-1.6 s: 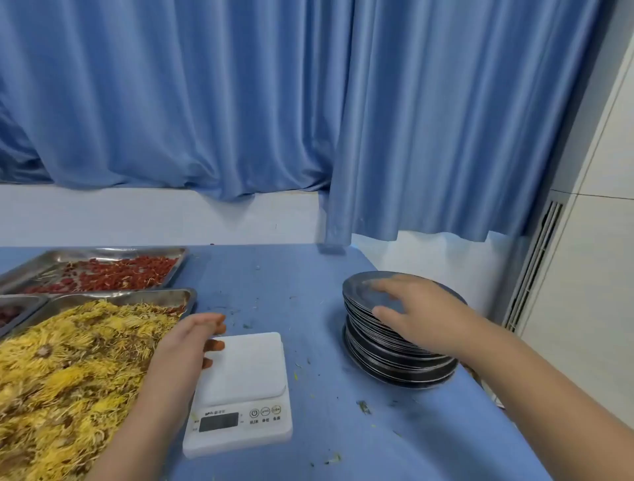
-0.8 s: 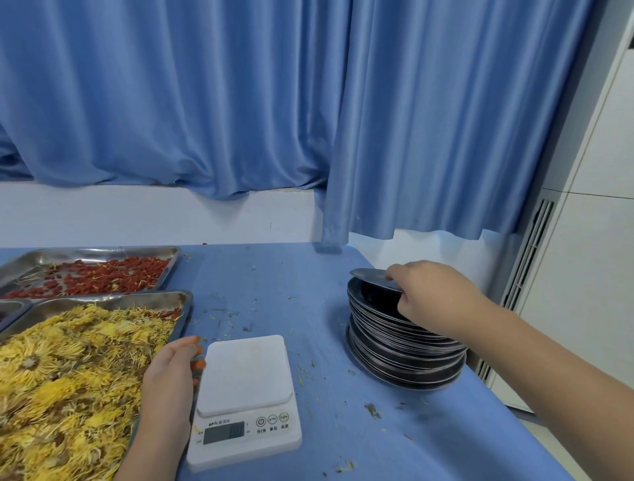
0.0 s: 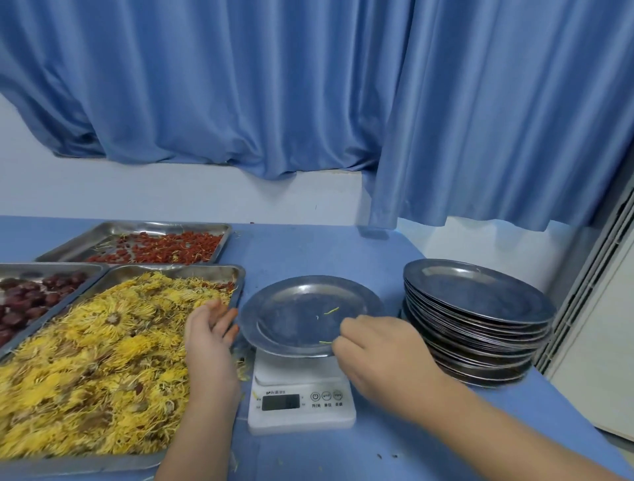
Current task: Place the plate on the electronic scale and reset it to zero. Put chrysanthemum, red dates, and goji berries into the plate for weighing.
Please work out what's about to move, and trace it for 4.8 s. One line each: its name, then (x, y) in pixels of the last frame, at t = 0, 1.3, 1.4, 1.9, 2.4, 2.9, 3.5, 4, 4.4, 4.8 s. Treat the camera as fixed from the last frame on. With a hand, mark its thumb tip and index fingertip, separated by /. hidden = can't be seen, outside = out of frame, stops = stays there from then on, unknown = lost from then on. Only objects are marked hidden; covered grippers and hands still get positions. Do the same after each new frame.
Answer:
small round steel plate: (310, 314) (302, 333) stops
yellow dried chrysanthemum flower: hidden hidden hidden hidden hidden hidden hidden (113, 314) (129, 282) (266, 307)
left hand: (206, 306)/(220, 297) (188, 304)/(203, 293) (188, 303)/(203, 293) (189, 302)/(202, 292) (189, 302)/(202, 291) (217, 298)/(221, 289) (139, 295)/(138, 287) (107, 325)/(124, 304) (122, 287)/(131, 284) (260, 313)/(263, 308)
right hand: (359, 348)/(357, 357) (322, 426)/(362, 411) (320, 436)/(355, 405) (329, 435)/(340, 405) (327, 437)/(345, 410) (345, 377)/(370, 398) (328, 348)/(350, 363) (331, 346)/(355, 362) (331, 345)/(355, 362) (334, 341)/(357, 360)

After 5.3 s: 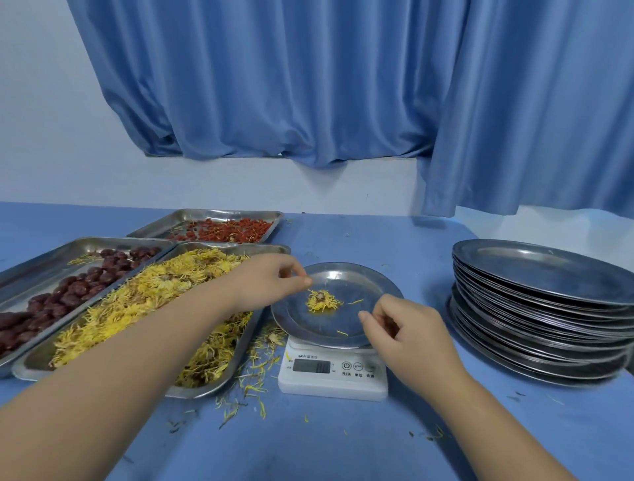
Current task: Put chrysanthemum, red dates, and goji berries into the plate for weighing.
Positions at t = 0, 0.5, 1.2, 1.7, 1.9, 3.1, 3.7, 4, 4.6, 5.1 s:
dried red date: hidden hidden hidden hidden (102, 258) (314, 298) stops
left hand: (312, 278)/(309, 281) (171, 235)/(175, 238) (103, 280)/(114, 276) (111, 282)/(109, 278) (106, 263)/(106, 252) (318, 280)/(309, 273) (225, 221)/(223, 227) (228, 228)/(238, 230) (236, 240)/(240, 245) (236, 228)/(248, 230)
right hand: (363, 315)/(389, 334) (236, 298)/(240, 291) (225, 317)/(226, 316) (232, 314)/(231, 323) (235, 311)/(234, 321) (345, 262)/(333, 287) (317, 233)/(323, 243) (328, 241)/(334, 250) (331, 234)/(336, 245) (335, 231)/(340, 242)

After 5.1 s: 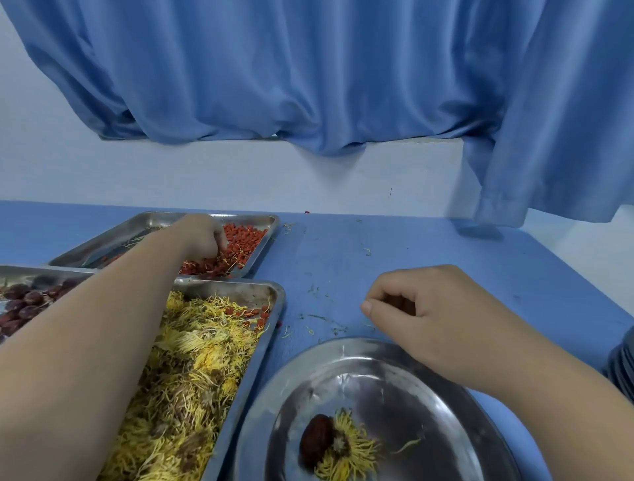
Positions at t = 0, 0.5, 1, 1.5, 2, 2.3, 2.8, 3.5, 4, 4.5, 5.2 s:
pinch of red goji berries: hidden (220, 249) (308, 306) (352, 419) (360, 426) stops
left hand: (205, 250)/(222, 253) (208, 252)/(224, 251) (298, 316)/(313, 308) (340, 354)/(372, 375) (358, 372)/(383, 369) (337, 358)/(386, 368) (354, 364)/(396, 368) (360, 371)/(395, 352) (370, 386)/(378, 392) (364, 383)/(376, 382) (361, 375)/(378, 366)
right hand: (364, 301)/(373, 321) (368, 296)/(385, 321) (386, 283)/(391, 303) (404, 263)/(409, 289) (495, 451)/outside outside outside outside outside outside outside

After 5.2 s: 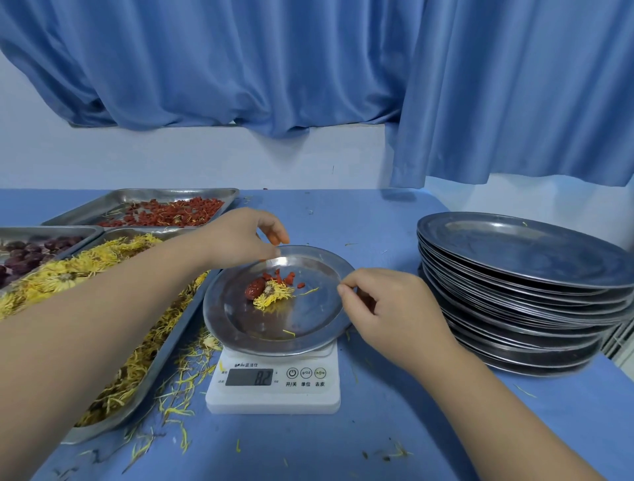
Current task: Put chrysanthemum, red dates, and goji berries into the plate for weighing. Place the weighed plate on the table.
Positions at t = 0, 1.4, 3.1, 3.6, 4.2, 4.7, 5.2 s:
small round steel plate: (281, 300) (293, 283) (273, 199) (264, 192) (253, 181) (263, 192) (263, 192)
left hand: (282, 252)/(290, 244) (217, 214)/(235, 220) (108, 156)/(145, 145) unknown
right hand: (342, 286)/(346, 299) (353, 285)/(353, 282) (277, 203)/(276, 196) unknown

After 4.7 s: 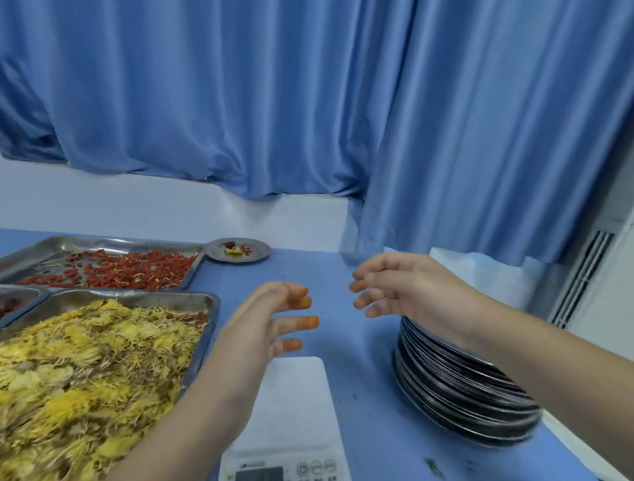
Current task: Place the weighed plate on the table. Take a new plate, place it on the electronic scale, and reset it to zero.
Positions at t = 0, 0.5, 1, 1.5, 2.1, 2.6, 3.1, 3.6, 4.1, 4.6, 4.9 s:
small round steel plate: hidden (468, 327) (464, 328) (460, 320) (301, 369) (295, 391) (295, 385) stops
left hand: (299, 297)/(310, 293) (222, 331)/(238, 328) (221, 345)/(238, 342) (204, 348)/(227, 343) (161, 352)/(185, 341) (166, 353)/(191, 340) (169, 353)/(193, 343) (173, 352)/(195, 342) (173, 351)/(197, 341) (199, 344)/(227, 337) (164, 307)/(178, 302)
right hand: (364, 282)/(357, 281) (473, 351)/(470, 355) (482, 359)/(468, 355) (487, 338)/(502, 346) (357, 418)/(344, 428) (321, 467)/(330, 466) outside/(343, 471) outside/(332, 467) outside/(336, 477) (297, 448)/outside (299, 471)/outside

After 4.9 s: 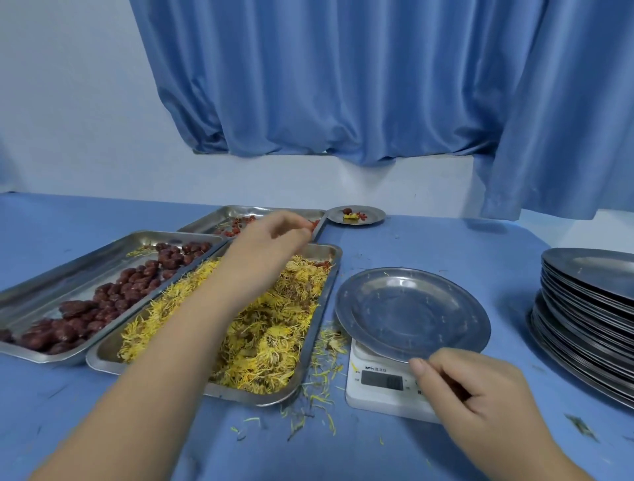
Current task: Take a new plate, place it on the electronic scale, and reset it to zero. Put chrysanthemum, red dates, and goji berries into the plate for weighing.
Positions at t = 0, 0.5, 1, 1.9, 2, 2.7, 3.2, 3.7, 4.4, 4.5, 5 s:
yellow dried chrysanthemum flower: hidden hidden (257, 250) (359, 280) (381, 305) stops
yellow dried chrysanthemum flower: hidden hidden hidden hidden hidden hidden (260, 263) (384, 304) (381, 316) stops
left hand: (307, 228)/(316, 225) (241, 274)/(257, 264) (245, 246)/(265, 238) (353, 279)/(373, 271) (377, 297)/(401, 290) (276, 297)/(284, 286) (267, 275)/(278, 266) (390, 304)/(393, 298) (323, 279)/(333, 275) (292, 265)/(301, 261) (138, 282)/(147, 289)
right hand: (418, 362)/(443, 396) (417, 357)/(449, 389) (424, 351)/(458, 386) (435, 342)/(473, 380) (435, 339)/(475, 378) (430, 348)/(468, 385) (436, 348)/(468, 384) (442, 341)/(480, 382) (360, 344)/(373, 374) (323, 330)/(316, 335) (299, 334)/(289, 335)

